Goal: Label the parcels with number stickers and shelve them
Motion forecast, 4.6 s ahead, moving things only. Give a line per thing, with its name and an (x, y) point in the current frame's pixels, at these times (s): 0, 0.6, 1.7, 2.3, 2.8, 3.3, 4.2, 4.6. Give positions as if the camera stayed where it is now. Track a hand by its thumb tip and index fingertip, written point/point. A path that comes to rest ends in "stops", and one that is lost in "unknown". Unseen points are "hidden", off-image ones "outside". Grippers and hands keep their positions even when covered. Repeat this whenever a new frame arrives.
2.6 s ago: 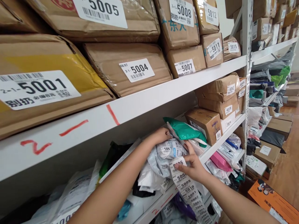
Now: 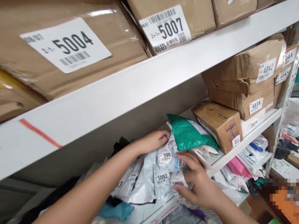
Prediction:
strip of number stickers: (183, 194) (193, 199) (192, 199) (192, 198) (192, 197) (191, 199) (192, 213) (194, 223)
light grey mailer numbered 5002: (160, 177) (161, 179) (165, 174) (164, 172) (163, 175) (166, 170) (167, 170) (159, 155)
small white mailer: (166, 154) (170, 149) (176, 143) (174, 147) (172, 148) (175, 143) (173, 150) (170, 138)
pale mailer with blue patch: (180, 161) (178, 159) (181, 156) (182, 155) (183, 154) (183, 155) (180, 163) (180, 163)
left hand: (168, 138)/(169, 142) (172, 154)/(173, 142) (166, 149)/(178, 138) (174, 142)/(181, 137) (176, 146)/(179, 137) (178, 139)/(179, 135) (175, 143)/(176, 145) (165, 151)/(173, 154)
right hand: (174, 190)/(180, 194) (178, 176)/(183, 181) (183, 167)/(188, 173) (185, 164)/(191, 173) (185, 164)/(191, 171) (184, 168)/(189, 173) (180, 193)/(189, 196) (196, 209)/(193, 207)

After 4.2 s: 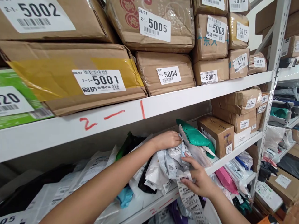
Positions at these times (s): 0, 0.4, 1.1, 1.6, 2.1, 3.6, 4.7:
strip of number stickers: (191, 199) (196, 197) (223, 191) (217, 200) (210, 194) (213, 194) (207, 187)
light grey mailer numbered 5002: (170, 166) (179, 167) stops
small white mailer: (177, 149) (185, 133) stops
pale mailer with blue patch: (187, 152) (187, 152) (201, 156) (199, 154) (193, 155) (193, 160) (192, 161)
left hand: (180, 143)/(180, 145) (181, 142)/(184, 146) (196, 158)/(196, 162) (191, 156)/(192, 158) unknown
right hand: (182, 182)/(189, 186) (199, 186)/(195, 188) (223, 174)/(220, 175) (214, 167)/(210, 168) (202, 157)/(200, 165) (211, 167)/(209, 173) (200, 151)/(199, 160)

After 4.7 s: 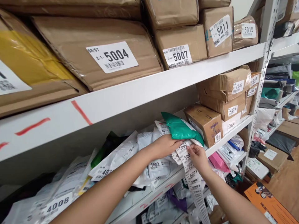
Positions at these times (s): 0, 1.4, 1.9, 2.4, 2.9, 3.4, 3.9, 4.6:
strip of number stickers: (193, 180) (202, 180) (205, 182) (203, 183) (204, 181) (202, 181) (210, 187) (214, 185)
left hand: (182, 142)/(184, 143) (178, 142)/(177, 139) (182, 142)/(189, 144) unknown
right hand: (186, 146)/(186, 153) (198, 156)/(201, 162) (196, 154)/(196, 158) (195, 141)/(197, 149) (196, 142)/(199, 151) (197, 144)/(203, 153) (206, 156)/(212, 167) (210, 162)/(213, 166)

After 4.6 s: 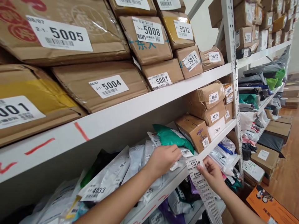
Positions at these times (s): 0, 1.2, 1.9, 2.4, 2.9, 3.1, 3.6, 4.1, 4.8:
strip of number stickers: (203, 187) (176, 173) (178, 179) (182, 185) (211, 206) (226, 218) (261, 213) (283, 190) (218, 203)
left hand: (178, 152)/(178, 154) (167, 147)/(165, 153) (169, 145)/(163, 152) (169, 150)/(168, 147) (177, 178)/(182, 159) (220, 220)/(218, 202) (205, 185)/(201, 178) (219, 181)/(208, 171) (199, 183)/(205, 181)
right hand: (198, 165)/(202, 170) (173, 154)/(177, 163) (176, 159)/(180, 168) (177, 161)/(184, 173) (213, 199)/(216, 208) (231, 218)/(229, 221) (264, 198)/(266, 208) (286, 175)/(286, 176) (215, 191)/(215, 195)

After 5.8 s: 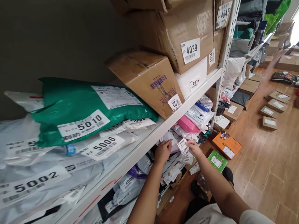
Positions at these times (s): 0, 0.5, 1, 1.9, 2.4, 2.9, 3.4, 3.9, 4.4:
strip of number stickers: (186, 154) (187, 150) (179, 157) (188, 163) (192, 154) (191, 150) (193, 153) (194, 144) (193, 143)
white and purple mailer: (170, 142) (172, 140) (169, 140) (175, 143) hidden hidden hidden (184, 134) (184, 134)
left hand: (171, 143)/(172, 140) (174, 147)/(171, 141) (175, 142)/(175, 144) (171, 142)/(170, 133) (185, 136)/(186, 137) (183, 135)/(182, 134) (183, 136)/(181, 132) (184, 127)/(189, 128) (187, 124)/(186, 125)
right hand: (185, 143)/(188, 146) (188, 140)/(188, 143) (177, 144)/(178, 148) (185, 152)/(190, 156) (188, 138)/(190, 141) (187, 138)/(191, 143) (192, 147)/(197, 152) (192, 129)/(189, 131) (189, 125)/(192, 130)

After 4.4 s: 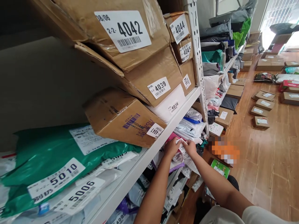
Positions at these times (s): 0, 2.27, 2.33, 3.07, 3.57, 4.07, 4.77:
strip of number stickers: (188, 159) hidden (201, 155) (205, 146) (200, 148) (201, 147) (203, 146)
left hand: (179, 140)/(178, 142) (187, 136)/(185, 135) (188, 136)/(185, 135) (189, 137)/(194, 138) (190, 131)/(189, 131) (189, 131)/(188, 131) (189, 128)/(193, 126)

